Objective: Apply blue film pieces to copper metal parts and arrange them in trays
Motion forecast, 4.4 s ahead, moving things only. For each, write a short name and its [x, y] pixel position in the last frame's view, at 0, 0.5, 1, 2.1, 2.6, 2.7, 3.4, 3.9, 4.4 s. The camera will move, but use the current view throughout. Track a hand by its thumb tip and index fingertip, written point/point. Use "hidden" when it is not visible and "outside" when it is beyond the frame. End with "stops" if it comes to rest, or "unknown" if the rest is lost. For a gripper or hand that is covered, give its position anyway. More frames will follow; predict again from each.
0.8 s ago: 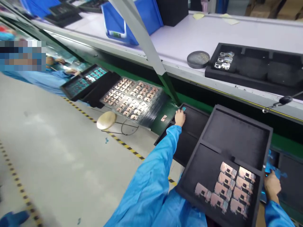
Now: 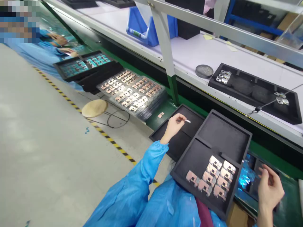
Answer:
copper metal part with blue film: [187, 121] [226, 155] [229, 158] [214, 154] [212, 156] [212, 157] [210, 161] [208, 163] [210, 159]
left hand: [183, 121]/[185, 119] [221, 154]/[223, 145] [230, 160]/[227, 159] [214, 158]/[212, 157] unknown
right hand: [264, 169]/[263, 165] [227, 159]/[229, 151] [231, 160]/[228, 157] [211, 167]/[215, 160] unknown

